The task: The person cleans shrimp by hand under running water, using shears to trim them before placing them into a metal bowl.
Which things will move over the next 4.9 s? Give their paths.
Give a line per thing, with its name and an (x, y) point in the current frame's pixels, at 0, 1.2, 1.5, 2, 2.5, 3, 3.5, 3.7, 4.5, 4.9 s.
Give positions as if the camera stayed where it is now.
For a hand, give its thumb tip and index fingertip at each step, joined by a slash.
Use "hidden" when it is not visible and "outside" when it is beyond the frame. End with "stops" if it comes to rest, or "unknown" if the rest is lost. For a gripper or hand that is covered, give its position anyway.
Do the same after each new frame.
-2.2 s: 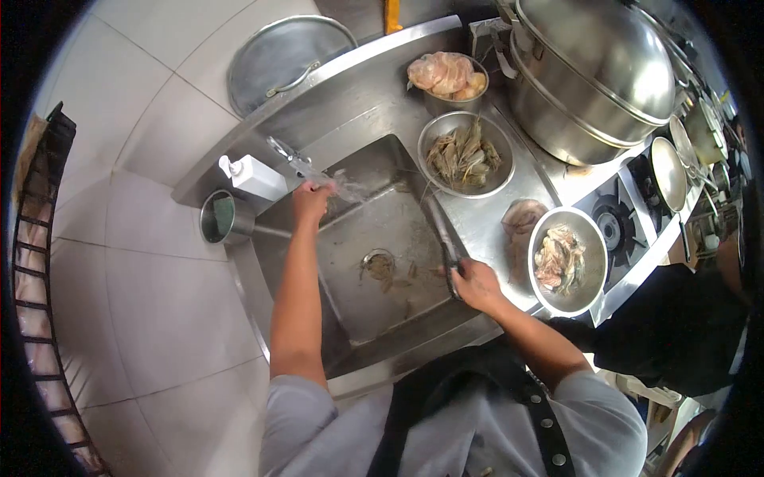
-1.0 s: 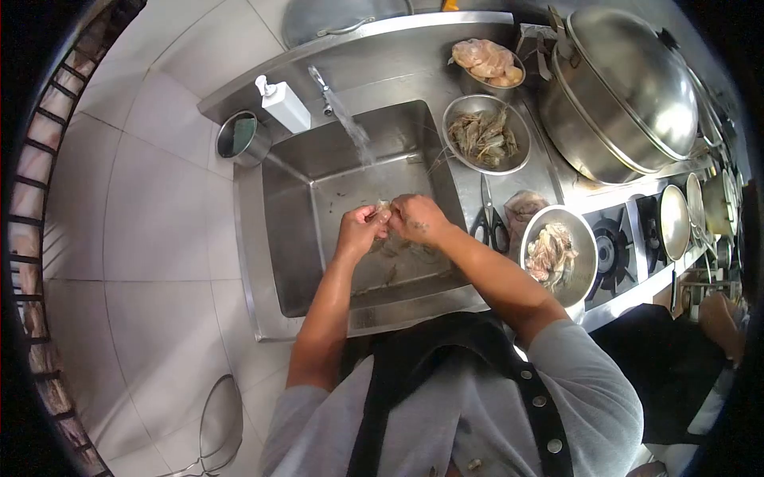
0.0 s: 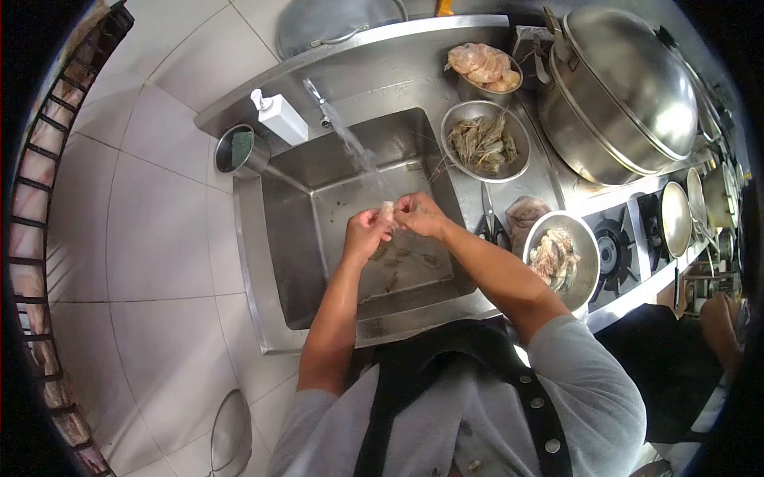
raw shrimp: (387, 213) (355, 164) (357, 147) (363, 151) (362, 152) (367, 146) (398, 130) (377, 156) (421, 208) (449, 245)
left hand: (388, 207)/(390, 212) (354, 155)/(356, 152) (356, 141)/(358, 137) (364, 148)/(365, 143) (370, 150)/(369, 147) (370, 154)/(367, 151) (355, 154)/(349, 153) (360, 154)/(358, 148) (360, 182)/(360, 181) (376, 225)/(375, 223)
right hand: (393, 212)/(401, 217) (357, 149)/(367, 155) (358, 134)/(367, 140) (365, 141)/(374, 142) (366, 147)/(374, 148) (376, 141)/(381, 146) (399, 133)/(400, 139) (388, 156)/(393, 153) (384, 177)/(387, 172) (461, 251)/(462, 243)

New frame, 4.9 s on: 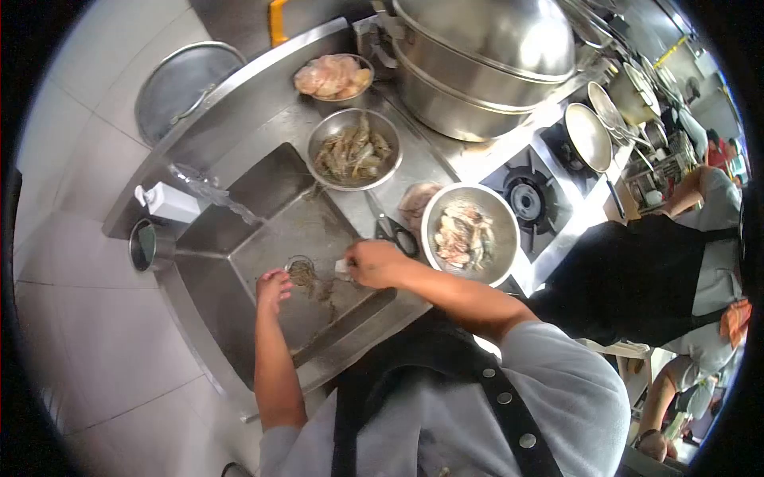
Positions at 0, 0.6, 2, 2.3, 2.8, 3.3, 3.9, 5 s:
black-handled kitchen shears: (388, 227) (388, 227) (384, 223) (386, 231) (365, 275) (290, 259) (291, 261) (285, 266)
raw shrimp: hidden hidden (240, 195) (239, 193) (235, 200) (242, 231) (236, 245) (250, 251)
left hand: (284, 270)/(284, 268) (342, 133)/(342, 133) (232, 193)/(235, 192) (230, 190)/(236, 192) (236, 201)/(239, 199) (247, 233)/(239, 224) (241, 245)/(234, 238) (248, 244)/(249, 243)
right hand: (356, 269)/(357, 260) (450, 271)/(451, 263) (379, 250)/(399, 241) (388, 260)/(402, 248) (378, 289)/(385, 290) (287, 261)/(305, 288) (289, 264)/(306, 287) (283, 269)/(300, 287)

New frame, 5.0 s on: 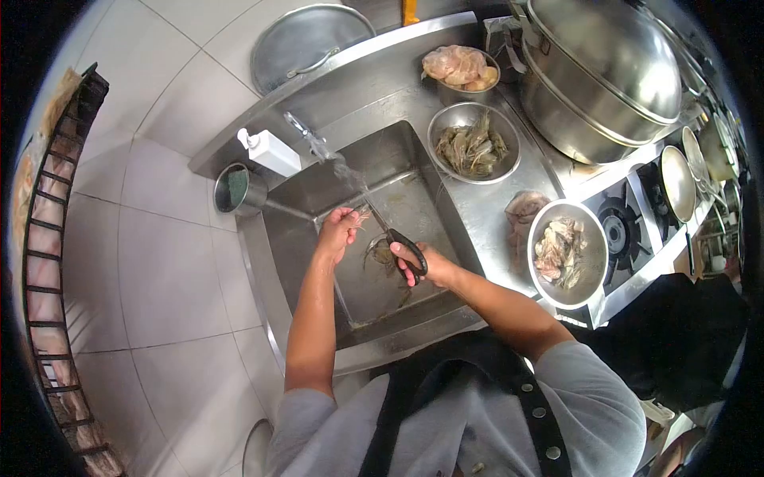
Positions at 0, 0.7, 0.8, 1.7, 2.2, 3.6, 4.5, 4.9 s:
black-handled kitchen shears: (394, 240) (418, 240) (438, 245) (485, 213) stops
raw shrimp: (356, 217) (351, 211) (342, 200) (335, 165) (336, 173) (348, 175) (348, 175) (356, 160)
left hand: (356, 209)/(355, 209) (352, 206)/(348, 202) (348, 196)/(341, 191) (338, 151)/(339, 159) (336, 165)/(341, 167) (343, 175)/(345, 167) (346, 172)/(344, 170) (342, 173)/(338, 169)
right hand: (394, 241)/(403, 264) (412, 244)/(421, 264) (435, 255)/(453, 259) (341, 160)/(341, 157) (338, 169)/(345, 164) (350, 163)/(352, 171) (352, 165)/(359, 169) (363, 151)/(365, 158)

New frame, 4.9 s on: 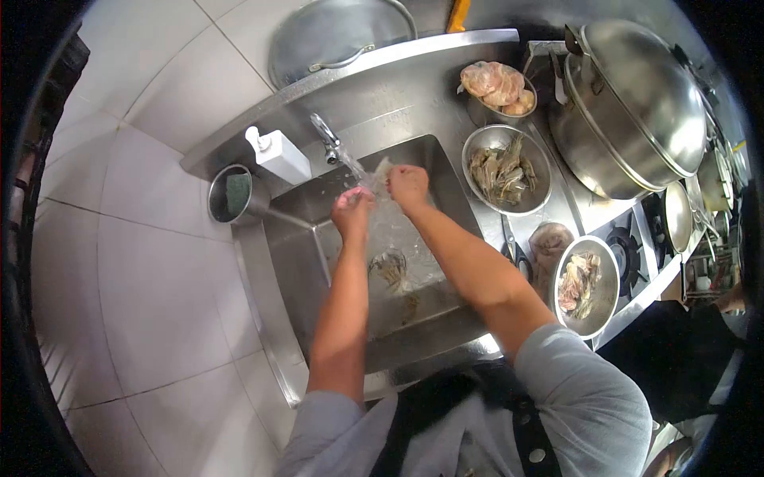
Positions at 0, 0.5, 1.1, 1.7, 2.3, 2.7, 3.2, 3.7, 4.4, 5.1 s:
black-handled kitchen shears: (513, 248) (513, 248) (513, 248) (513, 248) (513, 248) (516, 253) (506, 259) (489, 302) (407, 230) (399, 239)
raw shrimp: (381, 175) (377, 193) (406, 210) hidden hidden hidden hidden hidden hidden hidden
raw shrimp: hidden hidden hidden hidden hidden hidden (524, 151) (359, 183) (361, 202) (361, 195)
left hand: (365, 189)/(359, 184) (375, 191)/(368, 177) (382, 207)/(377, 199) (488, 185)/(485, 180) (531, 172)/(542, 165) (542, 178)/(546, 168) (524, 136)/(523, 139) (370, 181)/(362, 181) (362, 206)/(356, 193) (365, 197)/(357, 186)
right hand: (389, 167)/(390, 174) (380, 200)/(375, 174) (418, 207)/(416, 196) (606, 297)/(613, 278) (530, 320)/(533, 304) (517, 283)/(523, 272) (513, 280)/(518, 278) (496, 310)/(494, 321) (406, 233)/(421, 254) (412, 233)/(402, 271)

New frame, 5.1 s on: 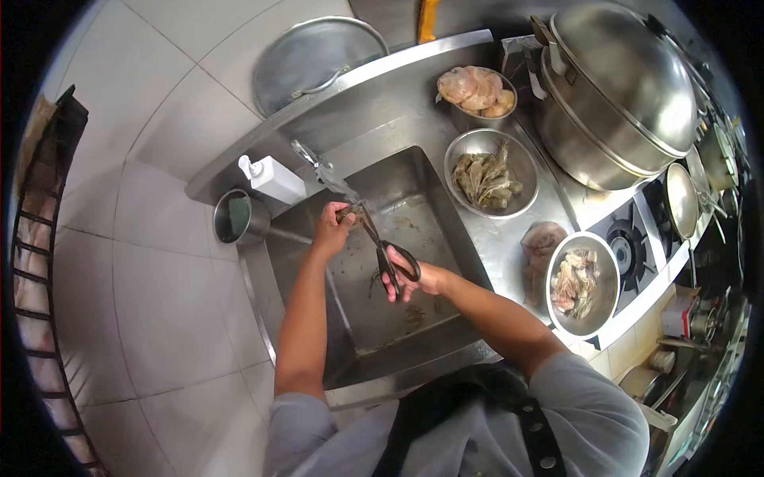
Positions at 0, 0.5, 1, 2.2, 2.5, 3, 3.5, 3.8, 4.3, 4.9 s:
black-handled kitchen shears: (384, 250) (381, 253) (384, 245) (392, 241) (383, 247) (386, 259) (375, 238) (378, 248) (380, 239) (383, 243)
raw shrimp: (349, 211) (346, 217) (357, 217) (351, 220) (349, 215) (338, 196) (344, 205) (340, 205) (337, 198) (337, 198)
left hand: (351, 213)/(345, 202) (351, 213)/(347, 208) (356, 214)/(353, 211) (346, 205)/(344, 210) (348, 208)/(345, 209) (346, 189)/(337, 188) (350, 199)/(346, 201) (346, 201)/(345, 200) (343, 199)/(341, 196) (344, 198)/(339, 194)
right hand: (391, 244)/(388, 280) (387, 246)/(382, 280) (388, 240)/(384, 270) (392, 240)/(394, 266) (387, 243)/(385, 276) (396, 253)/(382, 290) (371, 239)/(377, 265) (384, 247)/(374, 279) (380, 240)/(379, 268) (387, 242)/(386, 269)

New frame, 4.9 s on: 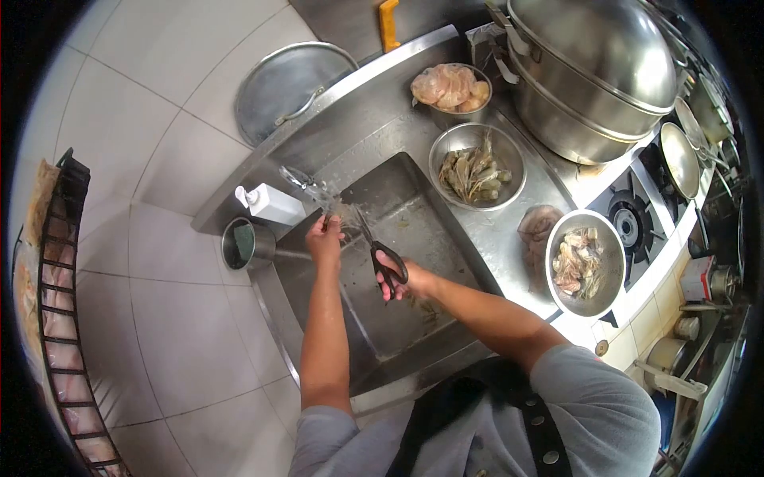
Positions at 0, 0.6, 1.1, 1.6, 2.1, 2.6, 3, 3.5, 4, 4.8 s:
black-handled kitchen shears: (377, 250) (378, 253) (373, 246) (477, 260) (492, 249) stops
raw shrimp: (331, 213) (333, 215) (336, 216) (332, 210) (351, 212) (383, 241) (418, 275) (451, 303) (459, 304) (440, 293)
left hand: (336, 213)/(333, 210) (336, 212)/(331, 209) (341, 212)/(332, 211) (340, 202)/(334, 201) (350, 204)/(347, 201) (387, 235)/(384, 231) (418, 277)/(411, 267) (454, 304)/(445, 291) (464, 307)/(460, 296) (452, 297)/(446, 292)
right hand: (379, 249)/(383, 275) (381, 250)/(378, 283) (366, 246)/(376, 268) (475, 279)/(488, 283) (490, 280)/(503, 267) (395, 249)/(400, 238) (428, 281)/(434, 274) (465, 308)/(465, 301) (472, 305)/(477, 299) (452, 292)/(459, 289)

